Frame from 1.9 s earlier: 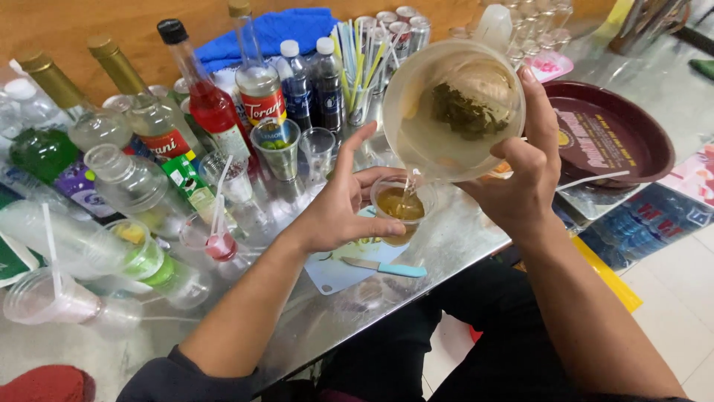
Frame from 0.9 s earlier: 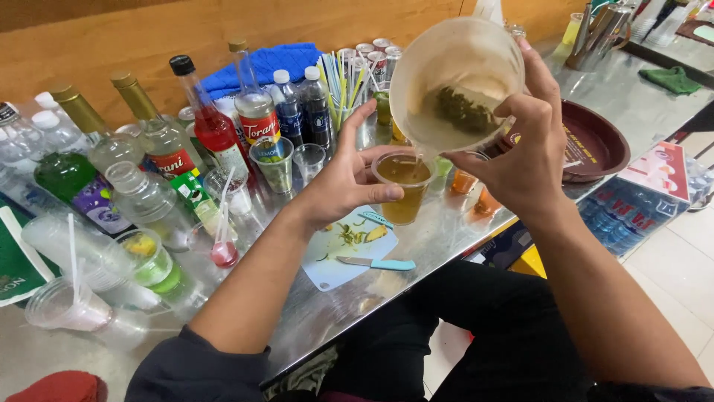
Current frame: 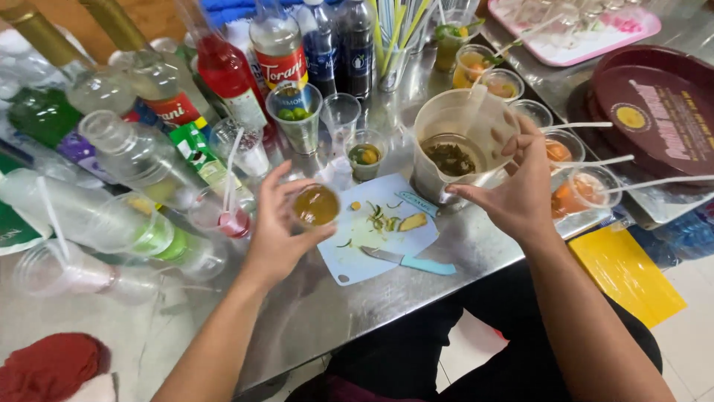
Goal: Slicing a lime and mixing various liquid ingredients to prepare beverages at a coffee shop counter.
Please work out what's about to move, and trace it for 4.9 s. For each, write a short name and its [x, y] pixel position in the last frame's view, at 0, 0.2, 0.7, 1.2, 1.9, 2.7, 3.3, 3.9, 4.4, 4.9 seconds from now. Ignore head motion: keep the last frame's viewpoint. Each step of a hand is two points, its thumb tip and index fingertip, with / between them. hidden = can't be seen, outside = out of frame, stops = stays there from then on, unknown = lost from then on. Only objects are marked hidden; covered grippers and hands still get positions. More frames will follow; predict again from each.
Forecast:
clear plastic cup of tea: [316, 208] [294, 222] [284, 230] [282, 233] [282, 233] [282, 233] [282, 233] [282, 233] [282, 236] [292, 232]
knife with light blue handle: [408, 261] [408, 261] [408, 261] [408, 265] [431, 249] [402, 245] hidden hidden hidden [422, 249]
pale pink plastic spoon: [229, 195] [229, 195] [229, 195] [229, 195] [229, 195] [229, 195] [232, 187] [239, 170] [306, 215] [311, 222]
left hand: [335, 233]/[285, 165] [316, 244]/[265, 181] [300, 246]/[255, 197] [290, 272]/[234, 223] [361, 285]/[347, 258] [173, 310]/[152, 304] [214, 238]/[193, 205] [212, 233]/[174, 204] [305, 268]/[248, 210] [307, 250]/[257, 198]
right hand: [446, 188]/[506, 151] [447, 184]/[504, 146] [472, 193]/[515, 154] [421, 275]/[416, 260] [443, 258]/[447, 244] [396, 240]/[398, 230] [236, 182]/[225, 167] [280, 146]/[277, 138] [325, 193]/[324, 186] [316, 220]/[312, 210]

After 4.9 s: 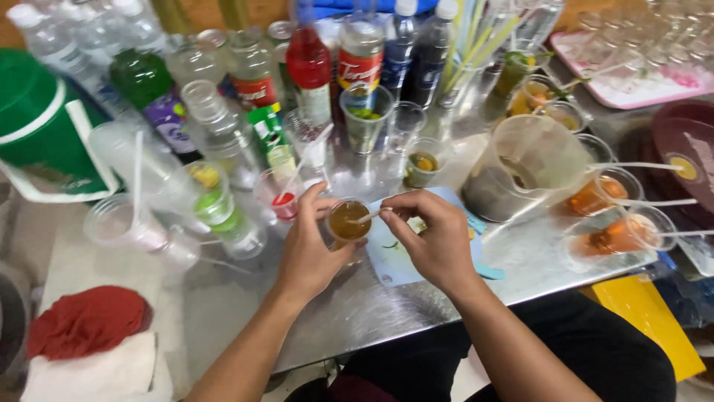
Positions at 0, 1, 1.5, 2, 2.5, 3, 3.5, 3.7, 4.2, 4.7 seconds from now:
clear plastic cup of tea: [349, 223] [440, 199] [467, 190] [463, 198] [464, 201] [465, 196] [471, 189] [472, 187] [502, 164] [488, 178]
pale pink plastic spoon: [370, 216] [491, 200] [572, 154] [526, 155] [501, 175] [532, 159] [572, 141] [591, 134] [649, 109] [557, 166]
dark wet tea leaf: hidden hidden hidden hidden hidden hidden [523, 132] [539, 122] [566, 98] [490, 159]
left hand: [366, 242]/[325, 184] [465, 223]/[414, 151] [494, 208]/[443, 146] [485, 214]/[444, 154] [484, 217]/[444, 157] [488, 212]/[444, 152] [496, 207]/[447, 142] [502, 203]/[451, 141] [535, 180]/[482, 105] [517, 201]/[467, 121]
right hand: [384, 213]/[384, 203] [578, 221]/[590, 223] [644, 154]/[659, 153] [542, 145]/[555, 151] [526, 165]/[531, 163] [588, 141]/[595, 146] [652, 135]/[660, 140] [680, 131]/[691, 137] outside [672, 166]/[682, 172]

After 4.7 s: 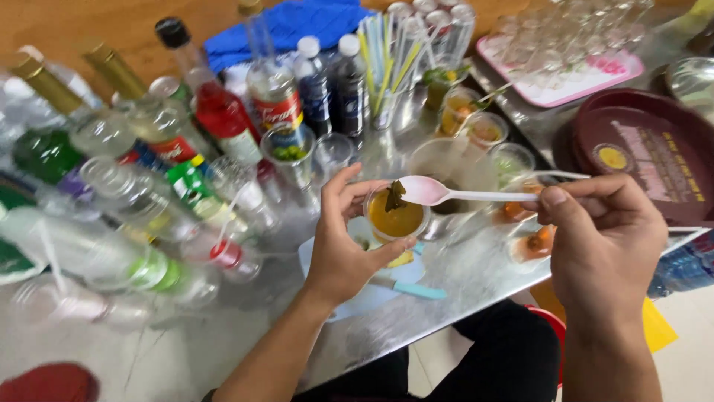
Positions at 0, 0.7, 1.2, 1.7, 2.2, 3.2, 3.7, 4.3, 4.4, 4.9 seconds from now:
clear plastic cup of tea: [395, 214] [275, 325] stops
pale pink plastic spoon: [460, 194] [326, 294] [319, 297] [317, 300] [322, 306] [316, 309] [295, 322] [300, 322] stops
dark wet tea leaf: [395, 195] [270, 310] [255, 320] [253, 319] [254, 320] [248, 321] [250, 324] [241, 330] stops
left hand: [412, 242]/[359, 168] [280, 355]/[235, 300] [245, 337]/[242, 320] [242, 322]/[239, 321] [236, 314]/[239, 315] [231, 318]/[239, 314] [233, 320]/[238, 317] [228, 327]/[232, 325] [231, 326]/[233, 324] [227, 321]/[232, 318]
right hand: [552, 190]/[559, 196] [379, 289]/[385, 294] [365, 288]/[374, 294] [364, 290]/[374, 293] [371, 307]/[383, 306] [356, 322]/[364, 325] [334, 337]/[339, 340] [343, 337]/[349, 346] [352, 328]/[353, 336] [353, 328]/[358, 330]

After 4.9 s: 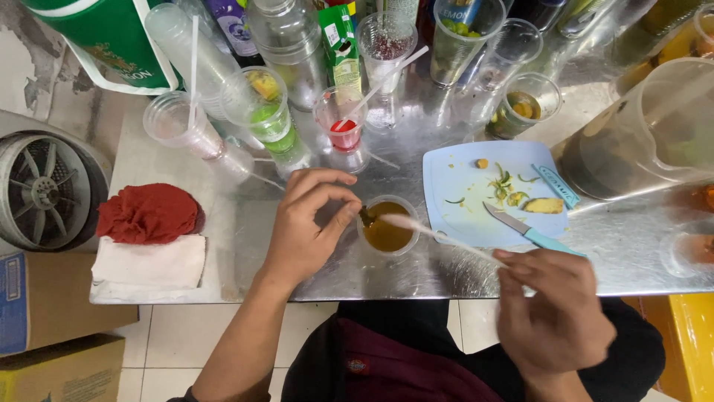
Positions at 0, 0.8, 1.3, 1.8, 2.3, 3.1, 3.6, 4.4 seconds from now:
pale pink plastic spoon: [433, 234] [485, 225] [479, 227] stops
dark wet tea leaf: [366, 216] [370, 213] [378, 212] [383, 203] [384, 200] [383, 195] [387, 195] [385, 203]
left hand: [357, 203]/[358, 203] [366, 198]/[366, 197] [383, 197]/[386, 193] [387, 188]/[387, 189] [386, 186]/[388, 185] [382, 207]/[391, 173] [379, 187]/[393, 157] [387, 192]/[395, 150]
right hand: [502, 261]/[514, 266] [518, 274]/[527, 271] [545, 240]/[550, 228] [543, 219]/[549, 198] [404, 213]/[408, 196] [392, 200]/[393, 195] [397, 211]/[399, 186] [446, 202]/[448, 191]

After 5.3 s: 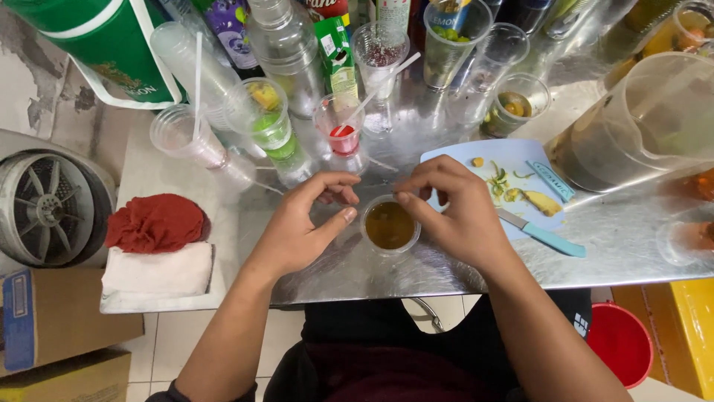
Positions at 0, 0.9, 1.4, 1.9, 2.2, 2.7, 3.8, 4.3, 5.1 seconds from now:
clear plastic cup of tea: [390, 224] [384, 212] [336, 149] [382, 166] [400, 196] [391, 164] [384, 172] [384, 172] [392, 176]
left hand: [355, 212]/[360, 182] [399, 239]/[364, 156] [328, 169]/outside [388, 189]/[357, 55] [410, 227]/[386, 148] [405, 191]/[359, 123] [387, 216]/[348, 150] [386, 218]/[349, 155] [412, 199]/[378, 125]
right hand: [401, 197]/[398, 194] [540, 215]/[536, 215] [546, 241]/[550, 223] [533, 242]/[543, 221] [571, 236]/[577, 217] [507, 202]/[509, 185] [399, 174]/[394, 166] [431, 142]/[425, 131] [600, 226]/[601, 223]

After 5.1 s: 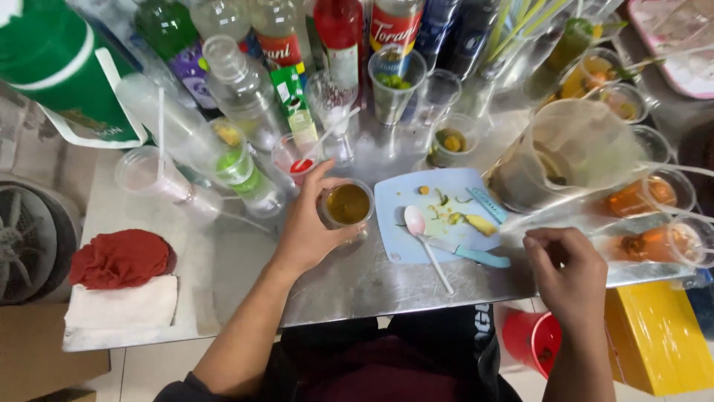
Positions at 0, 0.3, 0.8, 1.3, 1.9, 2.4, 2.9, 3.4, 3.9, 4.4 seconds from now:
translucent plastic pitcher: [567, 156] [567, 156] [567, 156] [567, 156] [567, 156] [567, 156] [569, 169] [552, 101] [540, 89] [540, 89]
clear plastic cup of tea: [347, 205] [376, 182] [546, 174] [645, 274] [624, 236] [618, 242] [618, 242] [618, 242] [618, 242] [596, 208]
left hand: [365, 225]/[333, 161] [393, 208]/[362, 114] [561, 194]/[588, 59] [660, 318]/[688, 222] [637, 269]/[652, 199] [691, 263]/outside [600, 204]/[642, 149] [559, 125]/[610, 81] [514, 109]/[564, 93] [560, 221]/[604, 199]
right hand: [530, 242]/[531, 239] [528, 264]/[527, 255] [587, 354]/[586, 340] outside [607, 375]/[608, 363] [603, 370]/[604, 357] [585, 386]/[594, 373] [594, 387]/[605, 372] [608, 291]/[642, 268] [570, 232]/[587, 236]

